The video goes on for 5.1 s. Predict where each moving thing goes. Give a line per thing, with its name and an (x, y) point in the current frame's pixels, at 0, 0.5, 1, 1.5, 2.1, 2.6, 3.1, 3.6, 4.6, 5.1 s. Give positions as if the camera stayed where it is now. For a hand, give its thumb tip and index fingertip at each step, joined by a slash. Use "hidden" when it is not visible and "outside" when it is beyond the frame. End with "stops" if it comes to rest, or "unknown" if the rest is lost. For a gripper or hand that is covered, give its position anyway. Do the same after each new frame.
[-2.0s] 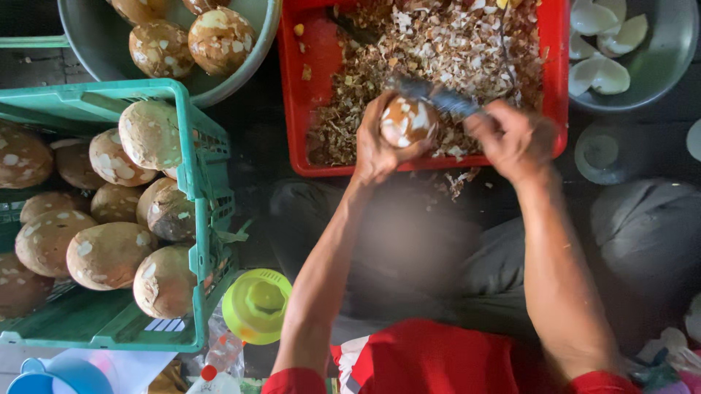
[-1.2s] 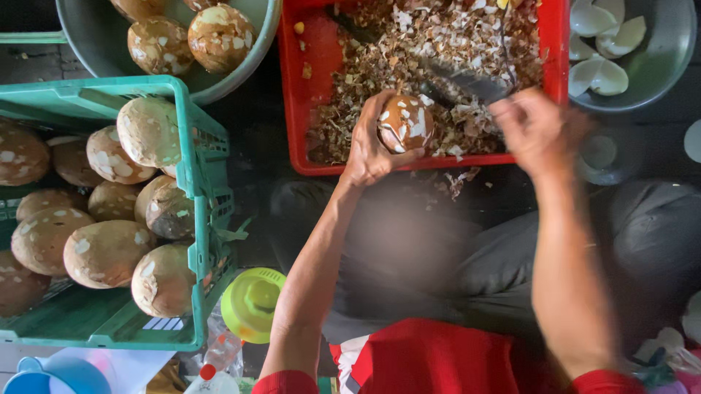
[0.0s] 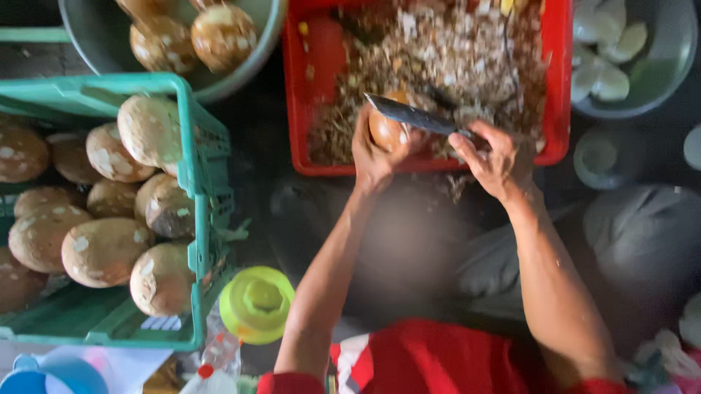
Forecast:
partly peeled brown coconut: (392, 125) (396, 116) (397, 114) (400, 112) (405, 123) (402, 119) (402, 116) (403, 116) (390, 115) (389, 115)
large dark-bladed knife: (425, 119) (449, 98) (421, 132) (417, 125) (514, 51) (509, 61) (515, 75) stops
left hand: (418, 134)/(383, 94) (414, 135)/(385, 93) (418, 141)/(377, 86) (423, 138)/(392, 91) (422, 157)/(377, 86) (424, 158)/(380, 78) (421, 150)/(396, 81) (422, 151)/(391, 73) (423, 135)/(400, 97) (418, 133)/(390, 90)
right hand: (452, 138)/(464, 142) (467, 117)/(483, 122) (448, 145)/(463, 143) (441, 134)/(466, 127) (523, 72)/(543, 69) (505, 105)/(523, 89) (488, 132)/(496, 97) (456, 109)/(460, 88) (394, 107)/(398, 107) (399, 111)/(399, 111)

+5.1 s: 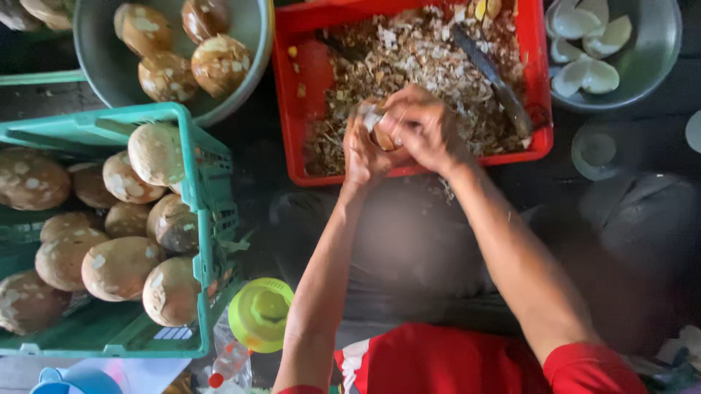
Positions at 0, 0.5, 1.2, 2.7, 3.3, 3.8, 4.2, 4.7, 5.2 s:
partly peeled brown coconut: (380, 127) (379, 141) (373, 140) (389, 125) (392, 133) (393, 126) (396, 122) (387, 125) (395, 129)
small black-handled peeling knife: hidden (382, 117) (369, 126) hidden (388, 118) (412, 105) (417, 95) (393, 93) (437, 93)
left hand: (409, 141)/(379, 104) (404, 144)/(371, 101) (381, 141)/(369, 95) (417, 142)/(374, 103) (413, 139)/(376, 107) (415, 142)/(370, 100) (417, 144)/(381, 96) (409, 143)/(393, 103) (423, 147)/(369, 102)
right hand: (388, 123)/(389, 122) (400, 122)/(403, 126) (390, 132)/(392, 125) (399, 112)/(394, 107) (396, 124)/(395, 115) (417, 112)/(410, 109) (418, 105)/(413, 108) (394, 108)/(396, 102) (444, 98)/(434, 96)

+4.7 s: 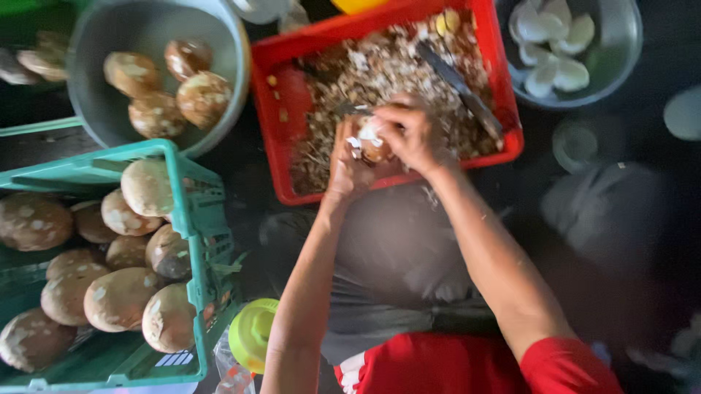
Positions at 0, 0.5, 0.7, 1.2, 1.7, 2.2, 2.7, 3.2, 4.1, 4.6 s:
small black-handled peeling knife: (367, 111) (413, 106) (372, 126) (371, 128) (371, 130) (386, 115) (387, 112) (396, 113) (391, 116) (383, 120)
left hand: (393, 155)/(373, 119) (406, 157)/(349, 120) (402, 166)/(367, 112) (401, 153)/(359, 113) (395, 152)/(357, 116) (401, 162)/(360, 120) (399, 164)/(367, 120) (403, 152)/(350, 116) (399, 157)/(359, 116) (392, 160)/(362, 120)
right hand: (372, 124)/(374, 118) (422, 109)/(413, 109) (388, 135)/(388, 125) (405, 130)/(402, 121) (383, 140)/(384, 130) (389, 124)/(388, 121) (385, 125)/(383, 131) (402, 121)/(399, 123) (401, 123)/(402, 125) (398, 134)/(394, 128)

